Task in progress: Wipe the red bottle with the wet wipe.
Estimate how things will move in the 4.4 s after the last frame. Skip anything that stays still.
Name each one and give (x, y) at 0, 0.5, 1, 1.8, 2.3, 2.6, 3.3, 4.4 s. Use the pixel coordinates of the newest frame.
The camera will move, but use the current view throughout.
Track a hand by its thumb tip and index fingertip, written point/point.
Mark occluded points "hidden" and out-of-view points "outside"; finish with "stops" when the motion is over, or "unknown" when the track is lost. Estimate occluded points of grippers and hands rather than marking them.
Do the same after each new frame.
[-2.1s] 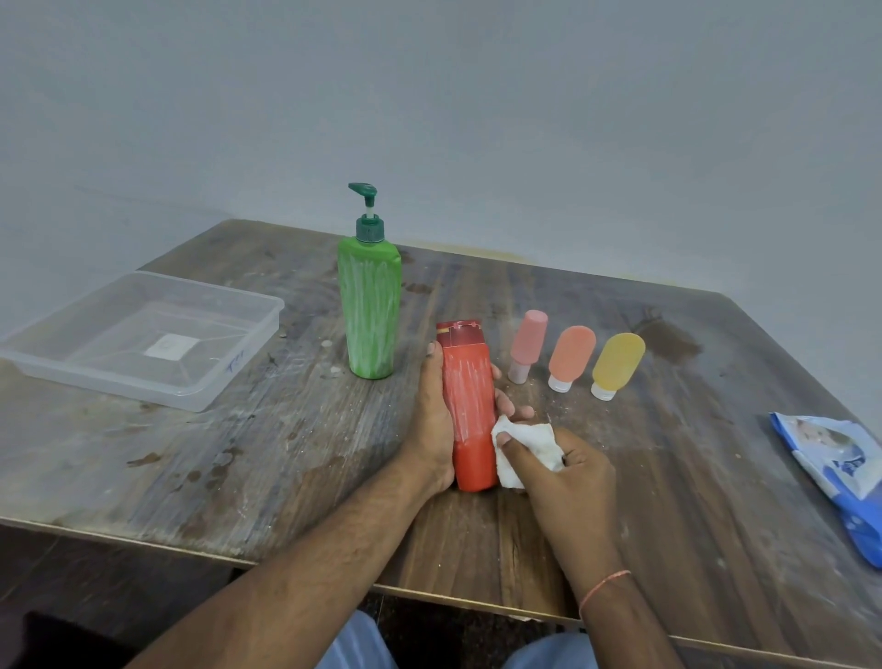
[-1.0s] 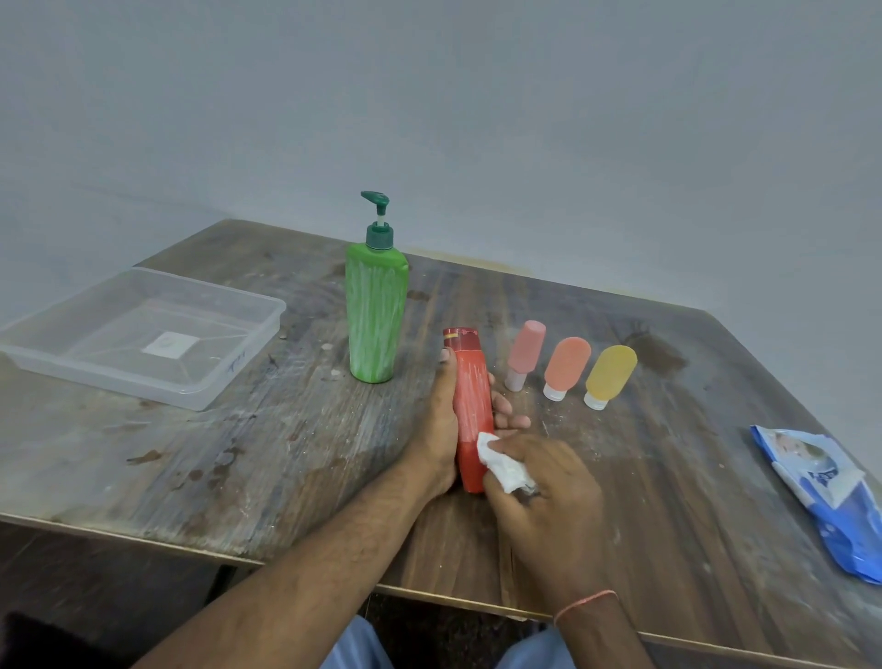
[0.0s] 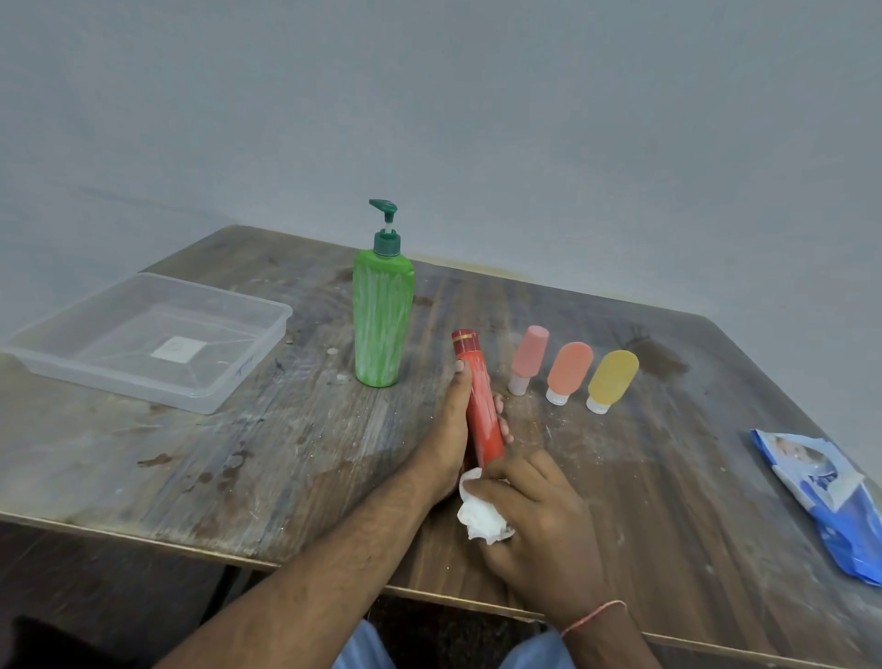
red bottle: (481, 410) (484, 412) (488, 416) (488, 423) stops
white wet wipe: (481, 512) (484, 494) (508, 469) (520, 456) (522, 456) (529, 453) (537, 447) (540, 419)
left hand: (465, 364)/(508, 406) (463, 356)/(510, 390) (462, 363)/(515, 398) (467, 364)/(521, 401) (465, 363)/(522, 399) (465, 366)/(521, 395) stops
right hand: (477, 506)/(469, 484) (481, 481)/(472, 457) (499, 459)/(496, 439) (503, 449)/(508, 429) (503, 449)/(506, 434) (507, 446)/(511, 431) (519, 435)/(524, 421) (518, 411)/(522, 397)

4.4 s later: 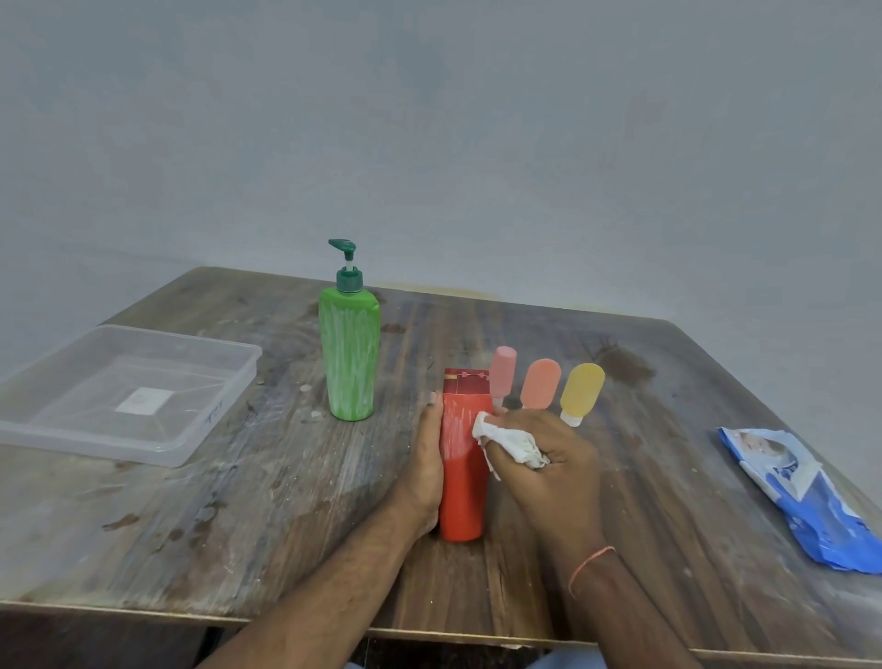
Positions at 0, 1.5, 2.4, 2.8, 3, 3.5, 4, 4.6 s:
white wet wipe: (510, 441) (501, 432) (499, 411) (476, 421) (475, 479) (475, 501) (483, 408) (471, 571)
left hand: (433, 397)/(490, 411) (442, 398)/(492, 408) (451, 395)/(493, 402) (454, 407)/(492, 412) (450, 408)/(496, 428) (458, 403)/(500, 429) (448, 395)/(500, 410) (469, 398)/(501, 426)
right hand: (489, 435)/(491, 421) (479, 436)/(493, 394) (481, 413)/(490, 390) (468, 425)/(468, 396) (468, 480)/(459, 451) (473, 488)/(454, 473) (484, 401)/(470, 385) (463, 553)/(451, 543)

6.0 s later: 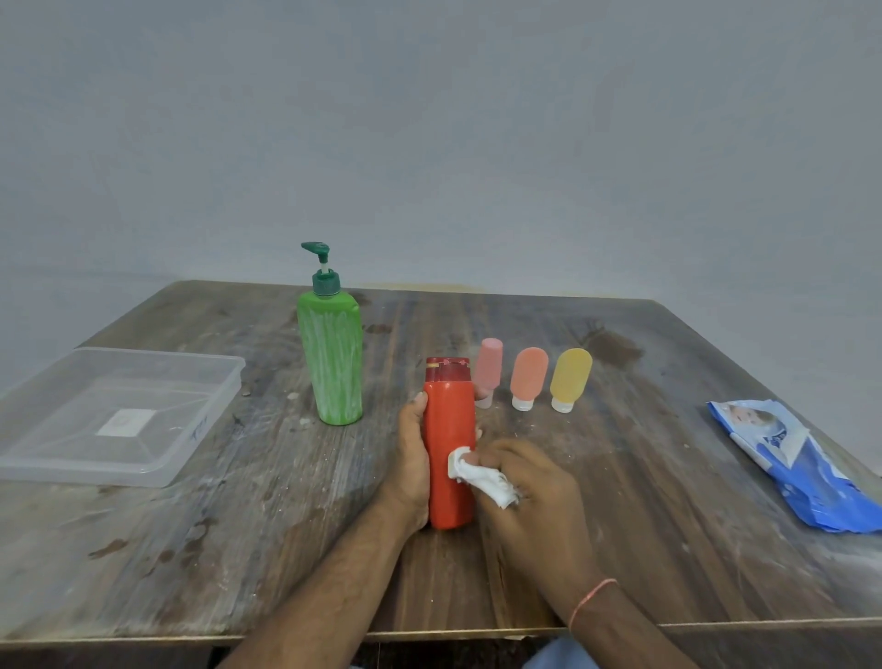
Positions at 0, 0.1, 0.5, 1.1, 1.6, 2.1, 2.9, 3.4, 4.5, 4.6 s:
red bottle: (449, 441) (448, 441) (439, 439) (452, 439) (441, 444) (425, 435) (426, 436) (427, 436) (434, 432) (436, 433)
white wet wipe: (482, 479) (482, 499) (471, 542) (523, 482) (503, 486) (496, 485) (485, 505) (475, 515) (458, 512) (462, 518)
left hand: (428, 388)/(477, 399) (427, 390)/(476, 401) (416, 391)/(467, 390) (443, 392)/(466, 399) (399, 386)/(463, 388) (387, 383)/(438, 374) (390, 384)/(439, 373) (392, 383)/(441, 372) (402, 383)/(456, 407) (403, 382)/(457, 406)
right hand: (474, 479)/(467, 460) (472, 503)/(463, 484) (453, 518)/(444, 512) (504, 483)/(506, 461) (484, 499)/(488, 471) (477, 501)/(485, 494) (467, 521)/(470, 515) (465, 519)/(456, 493) (453, 512)/(449, 495) (454, 513)/(455, 504)

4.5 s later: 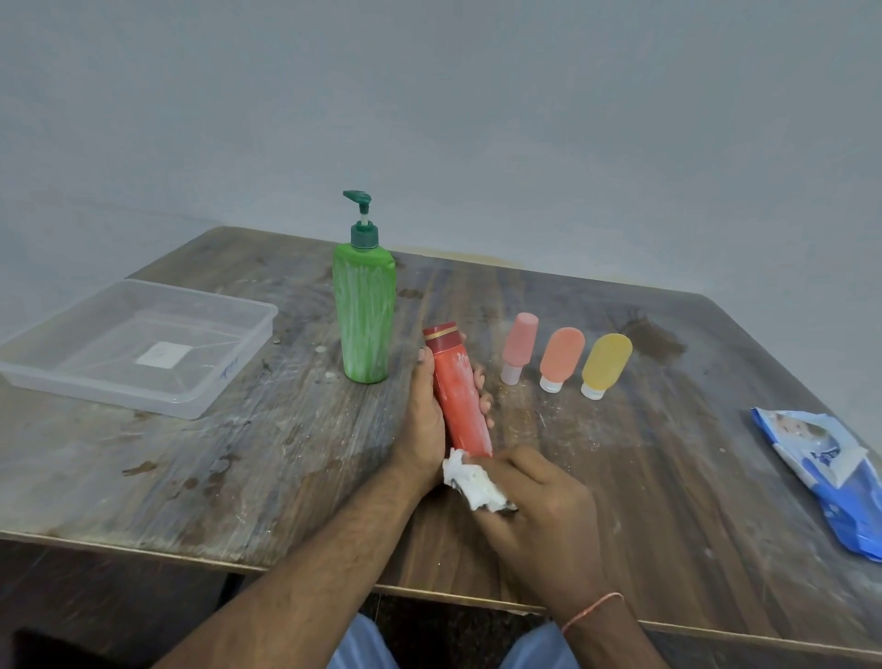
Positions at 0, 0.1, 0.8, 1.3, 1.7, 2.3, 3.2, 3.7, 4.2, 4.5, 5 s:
white wet wipe: (474, 483) (478, 489) (470, 495) (481, 489) (474, 485) (483, 476) (500, 460) (513, 451) (509, 458) (480, 464) (482, 474)
left hand: (431, 346)/(483, 378) (432, 345)/(484, 377) (430, 348)/(484, 348) stops
right hand: (470, 481)/(467, 465) (471, 483)/(472, 475) (463, 492)/(464, 486) (475, 485)/(484, 491) (467, 488)/(480, 496) (476, 484)/(504, 504) (486, 467)/(502, 487) (501, 454)/(519, 475) (496, 466)/(501, 453) (493, 473)/(487, 439) (485, 480)/(486, 449)

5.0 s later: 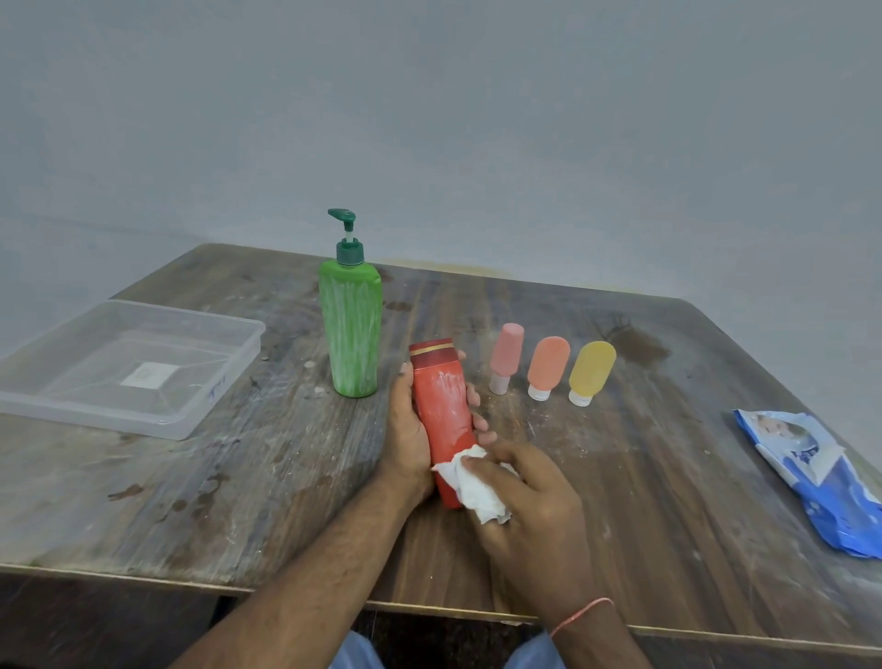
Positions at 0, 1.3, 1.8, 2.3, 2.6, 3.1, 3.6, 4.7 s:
red bottle: (445, 422) (458, 421) (457, 426) (454, 435) (455, 434) (457, 439) stops
white wet wipe: (471, 484) (459, 492) (480, 461) (476, 471) (484, 468) (504, 451) (497, 448) (500, 431)
left hand: (415, 363)/(472, 363) (440, 365)/(487, 370) (437, 366)/(488, 382) (430, 369)/(484, 379) (428, 370)/(482, 378) (430, 373)/(483, 382) stops
right hand: (475, 490)/(474, 459) (458, 484)/(458, 457) (486, 463)/(484, 434) (483, 466)/(477, 444) (491, 466)/(480, 451) (508, 457)/(498, 439) (502, 450)/(494, 425) (507, 429)/(496, 409)

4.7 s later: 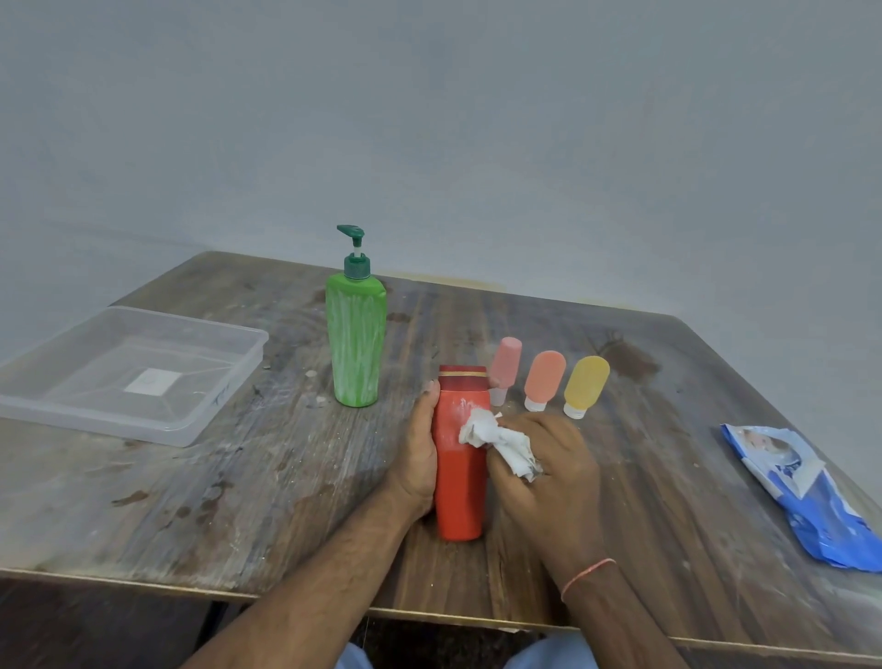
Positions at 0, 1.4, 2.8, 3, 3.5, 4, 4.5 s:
white wet wipe: (500, 441) (478, 417) (472, 466) (471, 467) (455, 460) (458, 431) (464, 422)
right hand: (507, 440)/(497, 420) (483, 415)/(479, 394) (456, 451)/(467, 439) (458, 457)/(463, 441) (461, 456)/(454, 431) (471, 429)/(456, 404) (456, 410)/(449, 405)

